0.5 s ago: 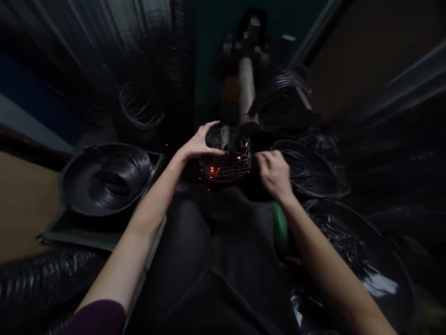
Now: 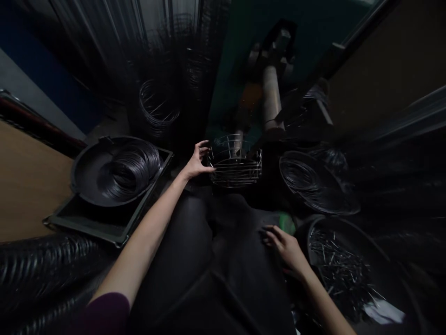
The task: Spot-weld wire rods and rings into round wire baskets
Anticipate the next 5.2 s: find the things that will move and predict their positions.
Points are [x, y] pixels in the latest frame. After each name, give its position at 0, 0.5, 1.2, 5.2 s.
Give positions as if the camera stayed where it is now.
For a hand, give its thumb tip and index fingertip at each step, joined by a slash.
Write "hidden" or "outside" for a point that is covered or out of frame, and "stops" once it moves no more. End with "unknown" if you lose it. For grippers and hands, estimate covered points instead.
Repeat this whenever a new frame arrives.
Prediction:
round wire basket: [235, 162] [234, 180] [242, 175] hidden
left hand: [217, 171]/[208, 142] [221, 190]/[230, 169] [230, 180]/[239, 160] unknown
right hand: [265, 230]/[262, 226] [235, 189]/[233, 184] [248, 182]/[242, 177] unknown

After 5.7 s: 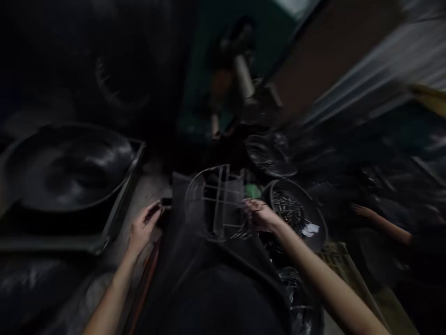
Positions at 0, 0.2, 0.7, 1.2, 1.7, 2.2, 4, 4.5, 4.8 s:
round wire basket with grid base: [224, 203] [233, 188] [232, 190] [243, 189] [230, 198] [225, 199] [233, 190] stops
wire ring: [215, 203] [230, 198] [231, 192] [243, 190] hidden hidden hidden hidden hidden
thin wire ring: hidden hidden hidden hidden hidden hidden [95, 171] [134, 169] [160, 168]
left hand: [164, 208]/[164, 201] [208, 185]/[204, 175] [214, 178]/[211, 182] [231, 161]/[230, 158] [208, 180]/[208, 172] [209, 186]/[205, 178] [117, 174]/[110, 175] unknown
right hand: [238, 203]/[238, 204] [268, 154]/[265, 156] [279, 79]/[280, 83] unknown

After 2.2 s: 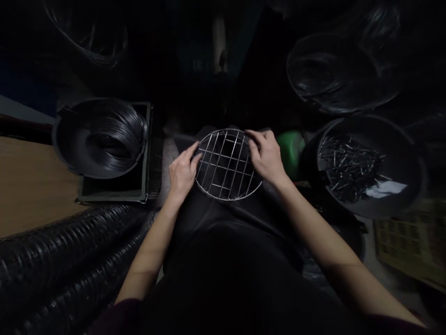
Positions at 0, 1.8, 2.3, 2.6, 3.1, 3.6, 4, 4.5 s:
round wire basket with grid base: [227, 165] [233, 153] [233, 153] [233, 153] [236, 157] [235, 161] [235, 159] [242, 154]
wire ring: [228, 165] [233, 153] [233, 153] [233, 153] [236, 158] [236, 160] [235, 159] [243, 154]
thin wire ring: hidden [111, 149] [134, 143] [153, 138] [198, 126] hidden hidden hidden
left hand: [202, 153]/[199, 142] [130, 148]/[126, 150] unknown

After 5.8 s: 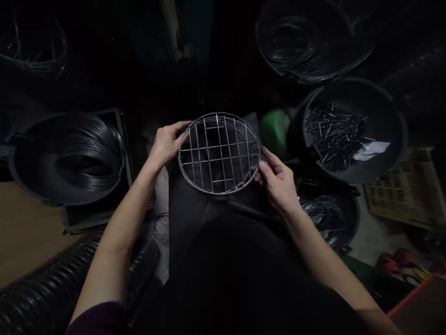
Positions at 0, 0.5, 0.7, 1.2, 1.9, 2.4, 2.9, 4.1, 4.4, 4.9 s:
round wire basket with grid base: [219, 154] [219, 152] [220, 153] [219, 150] [224, 145] [199, 159] hidden [212, 130] [206, 105] [202, 94]
wire ring: [219, 154] [219, 152] [220, 153] [219, 150] [224, 145] hidden hidden hidden hidden hidden
left hand: [194, 130]/[195, 122] [194, 132]/[197, 122] [195, 131]/[197, 121] [194, 130]/[198, 122] [193, 132]/[195, 124] [204, 118]/[200, 104] unknown
right hand: [258, 161]/[258, 146] [256, 161]/[255, 149] [261, 158]/[261, 144] [249, 163]/[252, 149] [225, 189]/[250, 166] [319, 125]/[317, 125] [325, 122]/[323, 118] [217, 148]/[210, 137] [208, 119]/[197, 116] [206, 110]/[195, 107]

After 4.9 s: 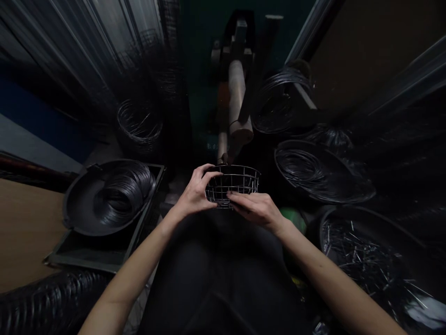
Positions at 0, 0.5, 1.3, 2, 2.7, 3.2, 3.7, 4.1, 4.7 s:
round wire basket with grid base: [232, 186] [229, 179] [227, 176] [221, 166] [230, 189] [229, 183] [225, 183] [223, 173] [222, 168]
left hand: [219, 202]/[221, 175] [216, 190]/[219, 164] [220, 182]/[216, 146] [202, 182]/[188, 154] [221, 203]/[222, 178] [220, 192]/[221, 169] [220, 185]/[219, 162] [220, 174]/[219, 151] [204, 183]/[192, 150]
right hand: [233, 204]/[225, 199] [230, 190]/[223, 185] [238, 175]/[244, 178] [271, 234]/[264, 233] [229, 203]/[224, 192] [232, 191]/[225, 183] [236, 183]/[235, 181] [238, 171]/[236, 169] [321, 228]/[332, 243]

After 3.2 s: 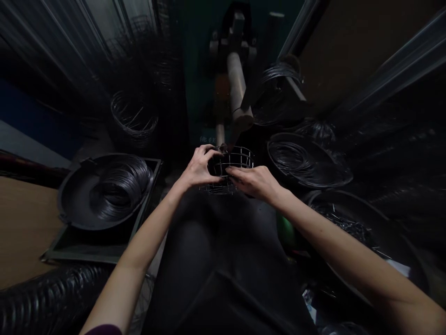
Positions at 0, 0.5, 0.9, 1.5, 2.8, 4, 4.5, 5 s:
round wire basket with grid base: [229, 170] [225, 171] [223, 162] [221, 158] [225, 178] [228, 170] [226, 166] [223, 160]
left hand: [221, 179]/[221, 158] [220, 173]/[219, 151] [220, 162]/[218, 141] [205, 172]/[192, 142] [215, 189]/[209, 158] [218, 180]/[220, 156] [219, 171]/[218, 149] [218, 161]/[215, 135]
right hand: [232, 177]/[225, 171] [235, 170]/[234, 168] [236, 159]/[235, 158] [309, 207]/[317, 220] [267, 195]/[265, 195] [233, 175]/[226, 171] [238, 165]/[239, 165] [244, 150]/[243, 153]

